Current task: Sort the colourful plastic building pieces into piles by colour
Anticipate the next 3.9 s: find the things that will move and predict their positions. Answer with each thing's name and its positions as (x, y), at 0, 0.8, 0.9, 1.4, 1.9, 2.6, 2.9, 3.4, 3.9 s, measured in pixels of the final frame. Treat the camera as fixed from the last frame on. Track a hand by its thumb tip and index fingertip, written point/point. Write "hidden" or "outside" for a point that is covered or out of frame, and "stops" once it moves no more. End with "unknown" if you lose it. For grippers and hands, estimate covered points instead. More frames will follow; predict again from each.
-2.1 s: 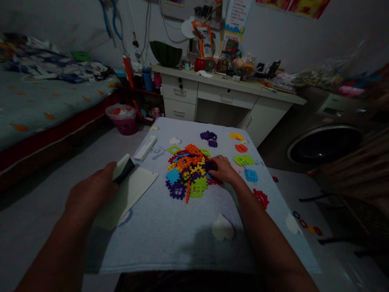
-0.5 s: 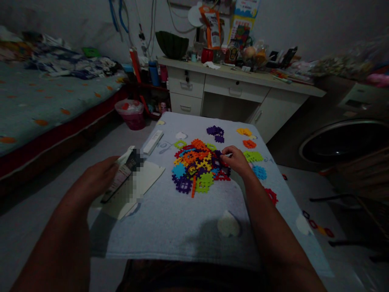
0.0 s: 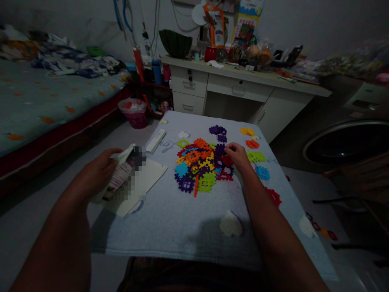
white folded paper booklet: (129, 182) (128, 182) (128, 182) (127, 181) (130, 182) (138, 183) (138, 183) (134, 182) (132, 184)
purple plastic building piece: (221, 150) (220, 147) (220, 142) (220, 140) stops
left hand: (117, 162)/(120, 153) (117, 162)/(122, 155) (116, 162)/(120, 155) (115, 163)/(119, 156) (124, 165)/(125, 156) (141, 180)/(147, 165) (144, 176)/(152, 164) (151, 177)/(156, 177) (172, 177)/(171, 171)
right hand: (225, 149)/(226, 150) (224, 146)/(226, 147) (224, 142)/(226, 142) (219, 137)/(224, 135) (224, 143)/(226, 136) (223, 147)/(220, 140) (224, 149)/(221, 143) (229, 166)/(228, 159) (233, 163)/(231, 163)

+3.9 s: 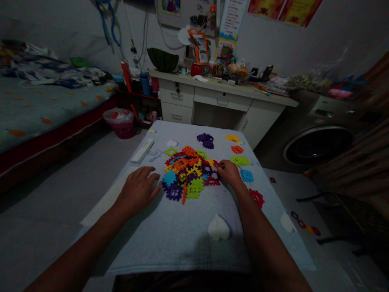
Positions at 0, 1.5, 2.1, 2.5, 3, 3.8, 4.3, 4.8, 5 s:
red plastic building piece: (218, 166) (255, 197) stops
purple square frame piece: (214, 176) (214, 176) (215, 176) (220, 173) (218, 160) (208, 142) stops
left hand: (160, 186)/(159, 180) (179, 166)/(176, 161) (177, 160)/(174, 157) (177, 155)/(176, 152) (178, 155)/(177, 153) (176, 151)/(175, 157) (175, 156)/(177, 150) (177, 155)/(179, 150) (178, 156)/(180, 151)
right hand: (220, 168)/(218, 168) (227, 180)/(224, 177) (219, 179)/(218, 172) (223, 172)/(223, 168) (222, 163)/(223, 161) (214, 147)/(211, 144) (196, 152)/(192, 151) (191, 155)/(191, 153) (189, 156)/(191, 154)

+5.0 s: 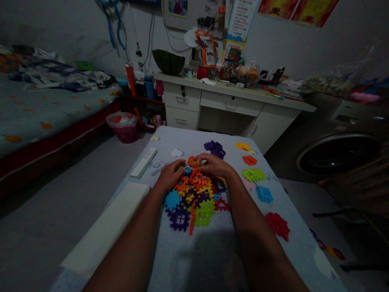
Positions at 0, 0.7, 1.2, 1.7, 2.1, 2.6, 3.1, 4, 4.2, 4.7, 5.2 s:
orange plastic building piece: (194, 162) (196, 162) (199, 163) (198, 163) (211, 154) (248, 151) (244, 158) stops
lime green plastic building piece: (211, 168) (211, 168) (211, 168) (211, 168) (211, 168) (211, 168) (211, 168) (212, 167) (214, 165) (234, 154) (260, 175)
right hand: (197, 170)/(199, 168) (204, 159)/(203, 158) (204, 160)/(204, 158) (199, 163)/(198, 160) (214, 153)/(212, 151) (252, 154)/(248, 151) (249, 160)/(245, 156) (217, 169)/(216, 165) (220, 167)/(218, 164) (237, 156)/(236, 154) (270, 174)/(266, 173)

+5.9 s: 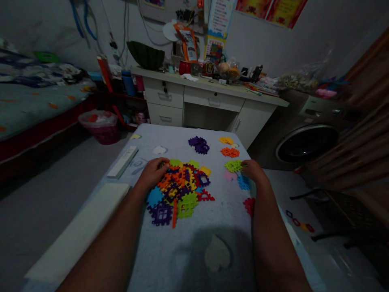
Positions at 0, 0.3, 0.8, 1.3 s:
purple arched window piece: (203, 179) (203, 179) (203, 178) (206, 162)
right hand: (244, 169)/(241, 165) (224, 168)/(220, 163) (205, 189)/(202, 178) (204, 169)/(205, 160)

